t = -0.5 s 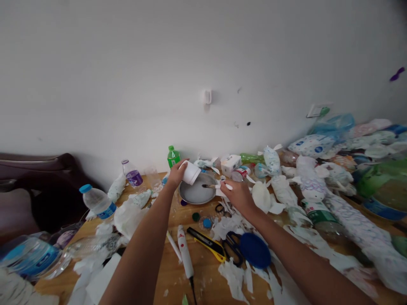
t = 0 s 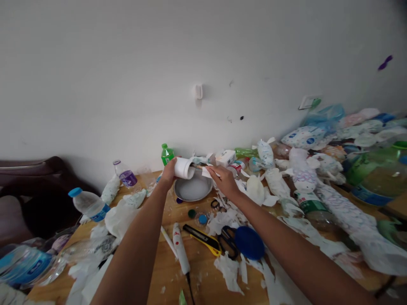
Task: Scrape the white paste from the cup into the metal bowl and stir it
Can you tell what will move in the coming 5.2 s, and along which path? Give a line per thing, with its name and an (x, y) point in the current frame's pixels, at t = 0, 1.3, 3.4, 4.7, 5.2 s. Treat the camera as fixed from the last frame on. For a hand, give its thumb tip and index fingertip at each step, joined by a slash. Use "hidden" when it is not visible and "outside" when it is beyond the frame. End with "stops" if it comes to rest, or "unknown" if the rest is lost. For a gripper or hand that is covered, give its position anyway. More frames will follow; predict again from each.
white plastic cup: (184, 169) (185, 163) (192, 164) (188, 163) (188, 161)
left hand: (175, 158)/(179, 157) (180, 151)/(185, 149) (190, 152)/(193, 151) (188, 151)/(191, 151) (183, 151)/(188, 149)

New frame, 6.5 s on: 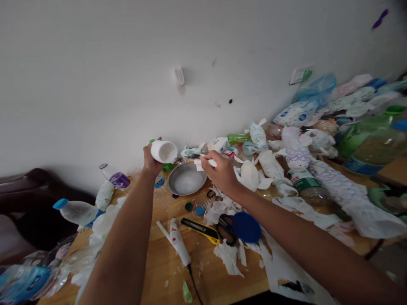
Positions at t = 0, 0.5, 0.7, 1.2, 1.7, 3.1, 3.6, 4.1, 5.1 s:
white plastic cup: (169, 154) (163, 151) (170, 156) (175, 163) (178, 158) hidden (173, 159) (173, 160) (172, 163)
small white-handled brush: (202, 163) (192, 160) (189, 167) (191, 164) (192, 162) (190, 161) (186, 159) (191, 164) (192, 162)
right hand: (200, 159)/(202, 164) (200, 157)/(202, 163) (192, 161)/(194, 166) (191, 160)/(194, 166) (192, 158)/(195, 163) (192, 152)/(199, 160) (187, 163)/(190, 165) (192, 159)/(195, 164) (197, 155)/(204, 159)

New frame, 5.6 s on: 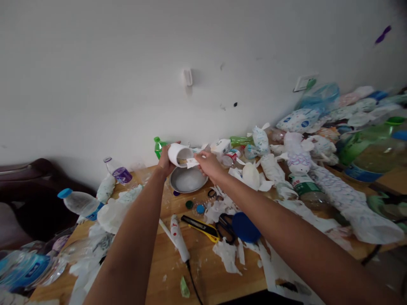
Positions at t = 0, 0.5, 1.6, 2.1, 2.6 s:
white plastic cup: (179, 155) (173, 153) (167, 146) (174, 151) (170, 148)
small white-handled brush: (191, 161) (187, 149) (179, 145) (182, 149) (188, 141)
left hand: (170, 142)/(179, 143) (166, 143)/(175, 142) (161, 138)/(170, 135) (166, 139)/(176, 138) (159, 136)/(171, 134)
right hand: (195, 154)/(195, 159) (190, 154)/(189, 151) (182, 148)/(183, 148) (180, 143)/(181, 145) (190, 138)/(191, 140)

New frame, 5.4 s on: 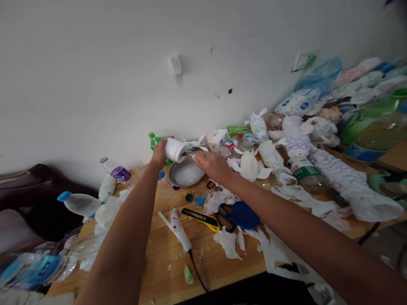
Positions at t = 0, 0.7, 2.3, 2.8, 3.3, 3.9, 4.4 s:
small white-handled brush: (191, 155) (201, 155) (197, 149) (193, 153) (202, 161) (202, 151) (190, 157)
right hand: (196, 157)/(198, 160) (207, 148)/(209, 152) (201, 147)/(207, 149) (196, 154)/(195, 157) (206, 152)/(206, 157) (206, 151)/(207, 155) (192, 157)/(191, 159)

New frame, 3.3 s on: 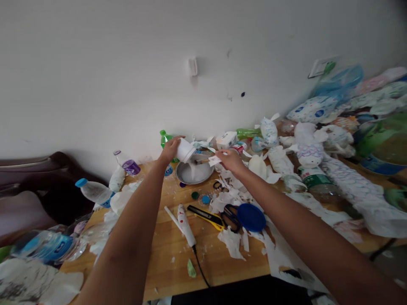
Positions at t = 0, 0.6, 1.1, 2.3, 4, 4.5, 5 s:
small white-handled brush: (211, 160) (212, 150) (201, 154) (204, 153) (214, 152) (213, 162) hidden
left hand: (180, 138)/(185, 138) (178, 133)/(182, 133) (174, 132)/(179, 133) (177, 135)/(181, 137) (184, 137)/(183, 142) (177, 133)/(179, 134) (167, 143)/(178, 142)
right hand: (216, 152)/(215, 156) (216, 150)/(216, 154) (202, 155)/(201, 157) (207, 150)/(205, 153) (216, 152)/(214, 155) (213, 155)/(215, 159) unknown

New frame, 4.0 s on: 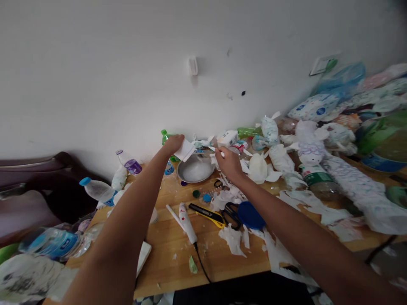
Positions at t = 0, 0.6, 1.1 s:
small white-handled brush: (215, 151) (213, 161) hidden
left hand: (185, 136)/(184, 142) (178, 133)/(180, 133) (168, 143)/(179, 141)

